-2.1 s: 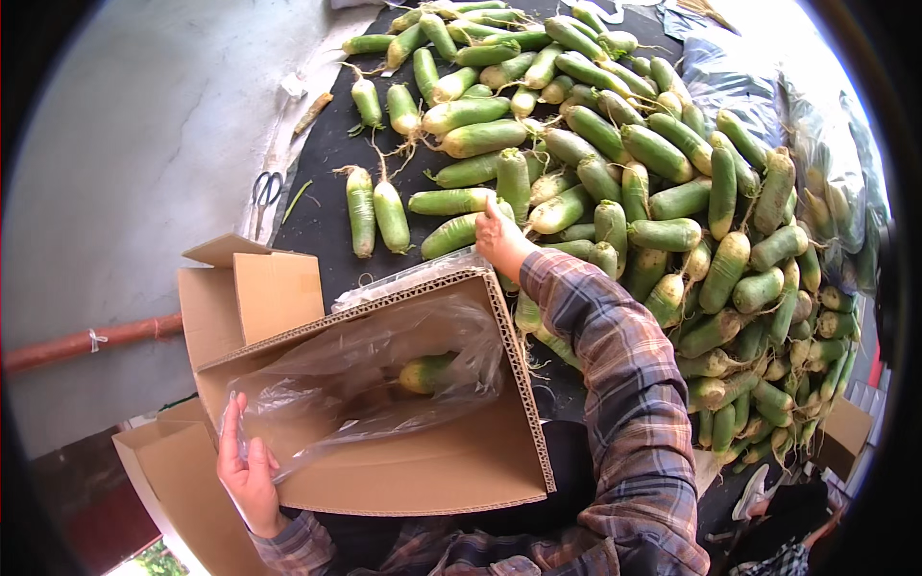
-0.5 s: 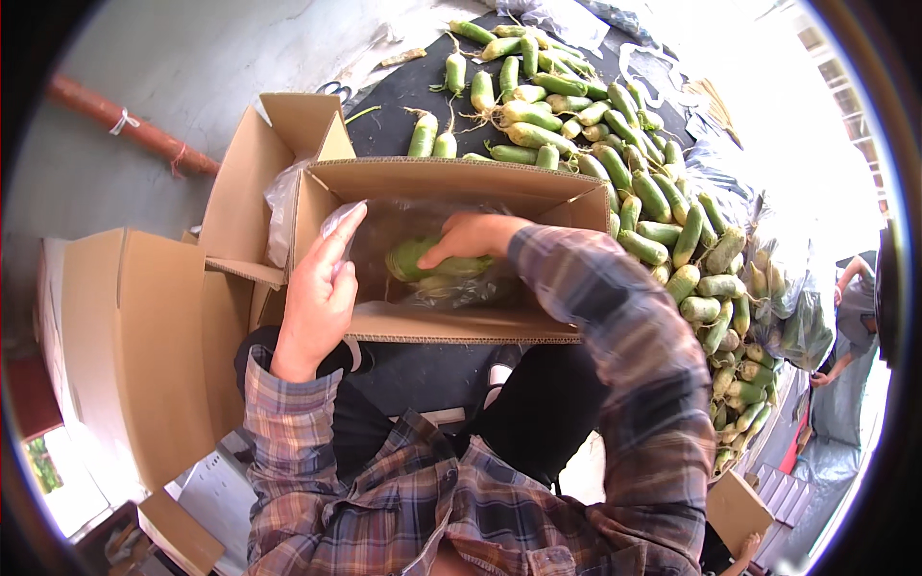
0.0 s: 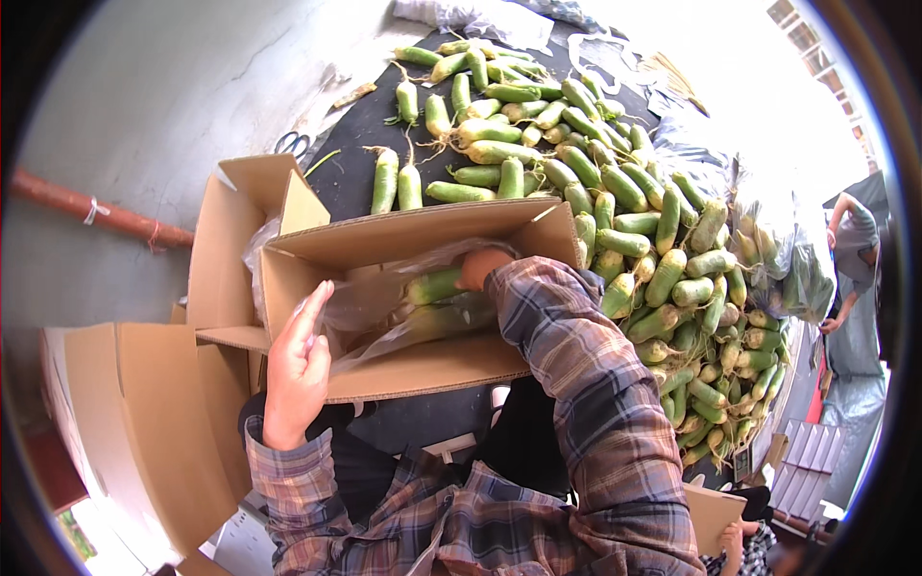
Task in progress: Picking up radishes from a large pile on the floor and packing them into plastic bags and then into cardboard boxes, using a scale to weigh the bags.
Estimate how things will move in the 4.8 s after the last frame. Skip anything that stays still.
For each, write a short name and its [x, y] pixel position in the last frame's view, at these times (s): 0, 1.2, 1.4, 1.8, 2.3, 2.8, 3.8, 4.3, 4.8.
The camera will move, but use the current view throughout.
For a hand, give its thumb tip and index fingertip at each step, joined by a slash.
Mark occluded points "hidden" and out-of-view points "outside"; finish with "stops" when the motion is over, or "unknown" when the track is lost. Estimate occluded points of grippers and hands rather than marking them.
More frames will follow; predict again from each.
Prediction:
clear plastic bag: [403, 302] [410, 339] [411, 344] [424, 339] [427, 305] [345, 328] [363, 318] [425, 310] [423, 339]
long green radish: [510, 181] [507, 198] [504, 207] [510, 205] [603, 156] [402, 286] hidden hidden hidden
green radish with pale root end: [501, 153] [501, 153] [501, 153] [501, 153] [501, 153] [501, 153] [501, 153] [489, 131] [494, 136]
left hand: [319, 345]/[326, 288] [278, 349]/[267, 302] [275, 354]/[264, 308] [284, 356]/[273, 309] [312, 330]/[288, 268] [314, 344]/[299, 271] [311, 345]/[318, 296] [296, 355]/[296, 315] [292, 351]/[290, 321]
right hand: [449, 284]/[460, 270] [512, 183]/[521, 177] [494, 191]/[490, 187] [505, 205]/[501, 201] [602, 166]/[604, 148] [415, 357]/[358, 272] [398, 322]/[395, 292] [480, 147]/[475, 137] [461, 152]/[462, 154]

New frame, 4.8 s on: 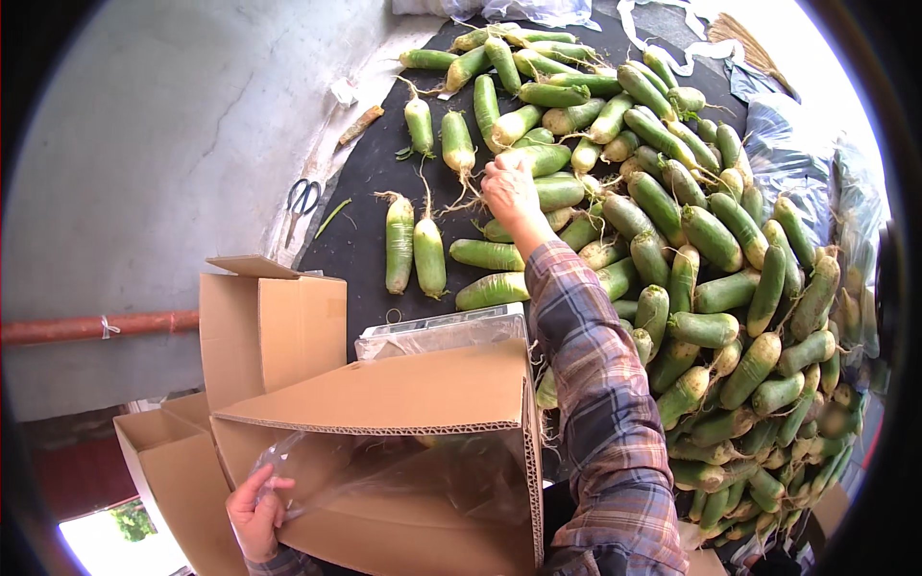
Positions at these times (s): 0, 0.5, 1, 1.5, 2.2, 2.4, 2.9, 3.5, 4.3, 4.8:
clear plastic bag: [411, 475] [402, 447] [375, 506] [347, 502] [419, 430] [398, 458] [403, 447] [378, 453] [387, 453] [399, 454]
green radish with pale root end: [533, 161] [658, 221] outside [405, 473] [438, 439] [446, 430] stops
thick green radish: [712, 238] [712, 238] [712, 238] [712, 238] [712, 238] [712, 238] [712, 238] [710, 240] [716, 376] [722, 379]
left hand: [269, 494]/[265, 466] [272, 490]/[265, 451] [294, 512]/[263, 455] [288, 508]/[261, 448] [289, 500]/[267, 445] [280, 511]/[256, 457] [264, 499]/[245, 447] [259, 496]/[247, 449] [271, 498]/[255, 442] [274, 496]/[255, 441]
right hand: [490, 191]/[492, 192] [719, 168]/[699, 171] unknown

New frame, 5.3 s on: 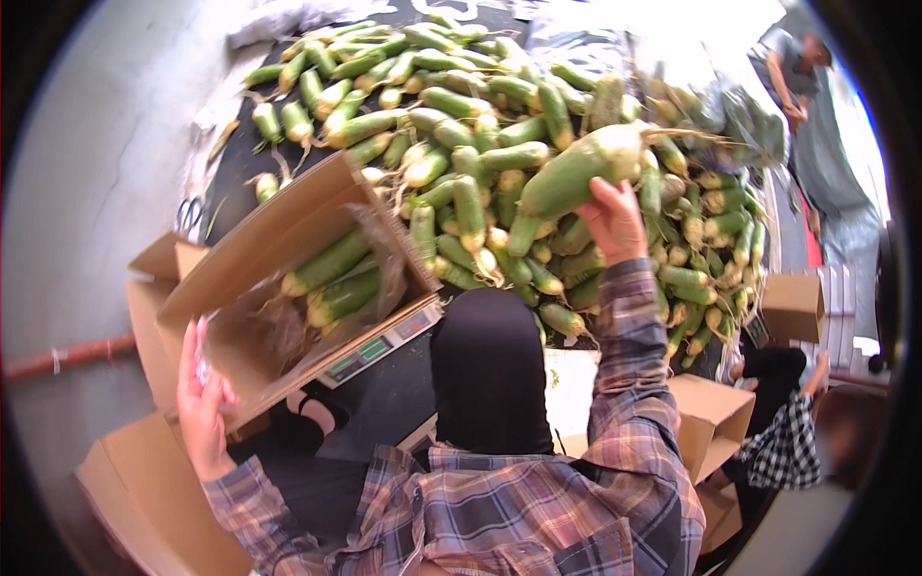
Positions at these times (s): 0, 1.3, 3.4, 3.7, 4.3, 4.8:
clear plastic bag: [305, 305] [302, 312] [325, 294] [299, 311] [262, 338] [263, 320]
thick green radish: [583, 170] [333, 283] stops
green radish with long root: hidden hidden [599, 291] [614, 248] [251, 330] [353, 324]
left hand: [218, 372]/[191, 321] [213, 369]/[186, 322] [215, 367]/[190, 316] [221, 377]/[193, 322] [231, 388]/[204, 327] [232, 384]/[207, 327]
right hand: [597, 180]/[594, 156] [353, 210]/[342, 168] [621, 269]/[619, 269] [677, 231]/[663, 228] [234, 311]/[246, 315] [331, 343]/[331, 332]

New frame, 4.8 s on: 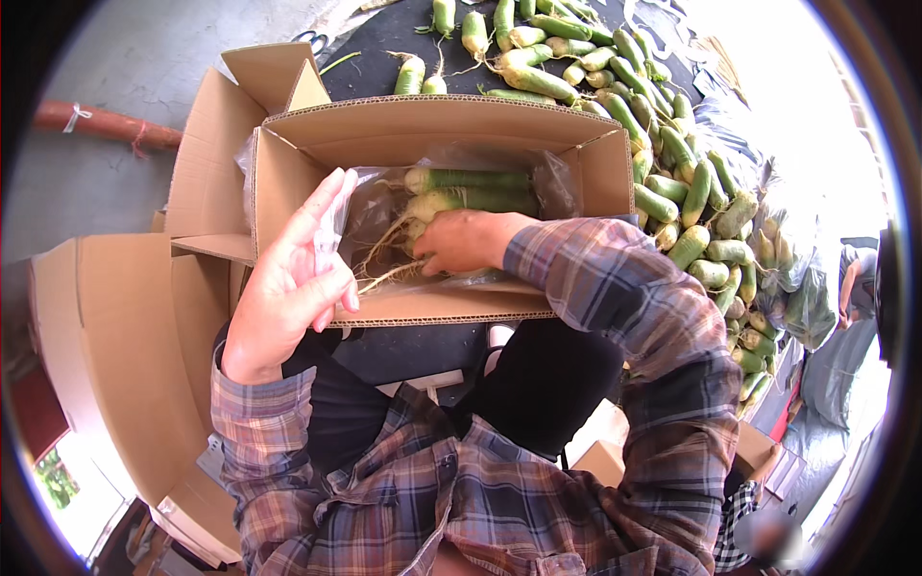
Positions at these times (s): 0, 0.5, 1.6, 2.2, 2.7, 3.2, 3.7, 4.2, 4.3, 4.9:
clear plastic bag: [439, 216] [450, 220] [442, 225] [419, 212] [402, 214] [398, 213] [390, 212] [367, 203] [377, 206] [387, 219]
slim green radish: [630, 260] [630, 260] [630, 260] [630, 260] [630, 260] [630, 260] [630, 260] [623, 266] [618, 290] [605, 340]
left hand: [347, 269]/[339, 177] [336, 255]/[340, 182] [276, 227]/[275, 175] [270, 202]/[272, 160] [258, 203]/[261, 162] [256, 204]/[257, 165] [248, 201]/[251, 161] [227, 205]/[229, 164] [233, 204]/[236, 163] [242, 205]/[242, 164]
right hand: [430, 268]/[430, 255] [567, 234]/[574, 235] [593, 319]/[594, 310] [789, 286]/[790, 281] [588, 318]/[587, 313] [590, 314]/[589, 309] [598, 279]/[604, 280] [585, 281]/[604, 284] [586, 307]/[607, 307] [596, 339]/[607, 333]

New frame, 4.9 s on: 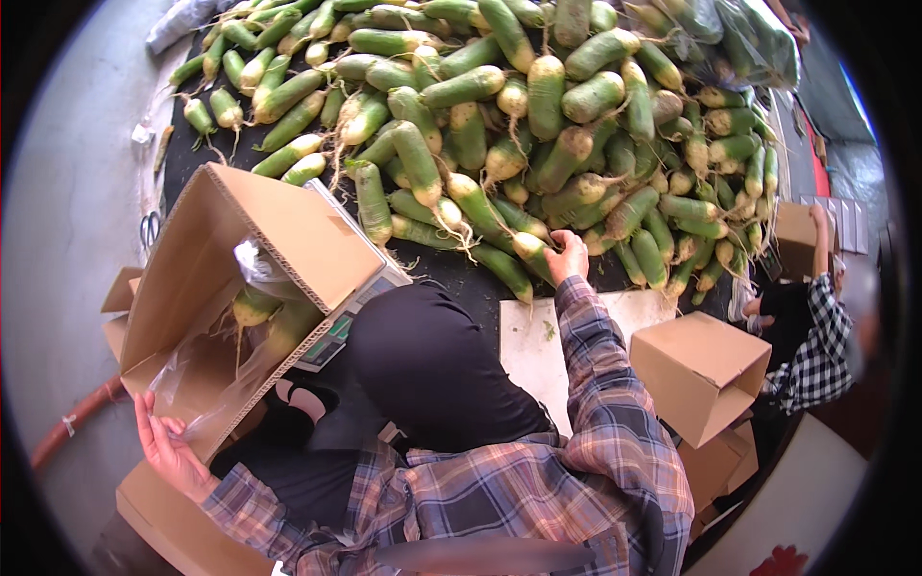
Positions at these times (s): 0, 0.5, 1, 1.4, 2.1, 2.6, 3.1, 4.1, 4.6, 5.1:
clear plastic bag: [238, 338] [240, 337] [266, 343] [274, 350] [224, 336] [212, 366] [212, 366] [198, 388] [197, 377] [198, 371]
stout green radish: [392, 76] [392, 76] [352, 70] [351, 78] [373, 58] [423, 246] [471, 252] [114, 440] [188, 346] [251, 330]
left hand: [151, 419]/[137, 396] [162, 431]/[146, 409] [171, 448]/[156, 426] [171, 452]/[157, 429] [167, 425]/[138, 403] [379, 241]/[363, 200] [441, 232]/[425, 221] [160, 403]/[158, 379] [180, 430]/[156, 388] [182, 427]/[156, 385]
right hand: [543, 251]/[552, 236] [396, 151]/[400, 138] [354, 73]/[349, 67] [356, 83]/[349, 74] [386, 64]/[399, 5] [420, 216]/[387, 150] [463, 231]/[427, 168] [164, 399]/[91, 347] [241, 313]/[210, 280] [302, 283]/[282, 253]

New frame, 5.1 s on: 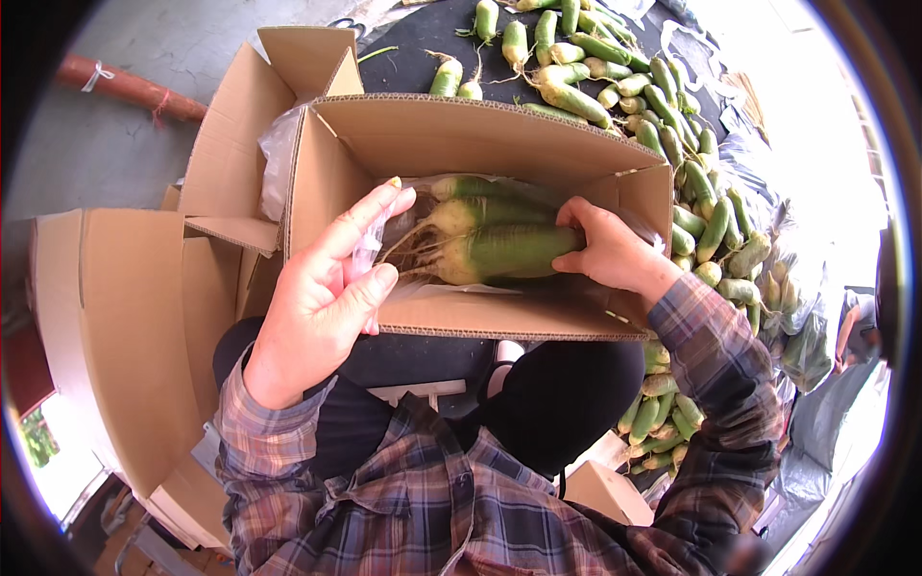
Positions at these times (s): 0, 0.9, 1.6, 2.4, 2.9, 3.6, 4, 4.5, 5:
clear plastic bag: [475, 242] [470, 248] [448, 246] [439, 249] [476, 261] [512, 252] [514, 242] [526, 244] [521, 252]
stout green radish: [504, 253] [476, 270] [476, 270] hidden hidden hidden hidden hidden hidden
green radish with pale tip: [611, 244] [611, 244] [611, 244] [611, 244] [611, 244] [611, 244] [611, 244] [608, 243] [683, 280]
left hand: [387, 270]/[387, 186] [387, 277]/[390, 197] [381, 269]/[385, 191] [367, 226]/[381, 173] [389, 187]/[401, 154] [323, 183]/[337, 146] [290, 184]/[307, 145] [298, 201]/[318, 163] [375, 259]/[389, 188]
right hand: [559, 263]/[562, 227] [494, 224]/[482, 207] [488, 237]/[463, 215] [439, 199]/[448, 171] [696, 285]/[697, 268] [576, 357]/[577, 350] [576, 332]/[577, 329] [584, 288]/[585, 290] [736, 295]/[725, 287]

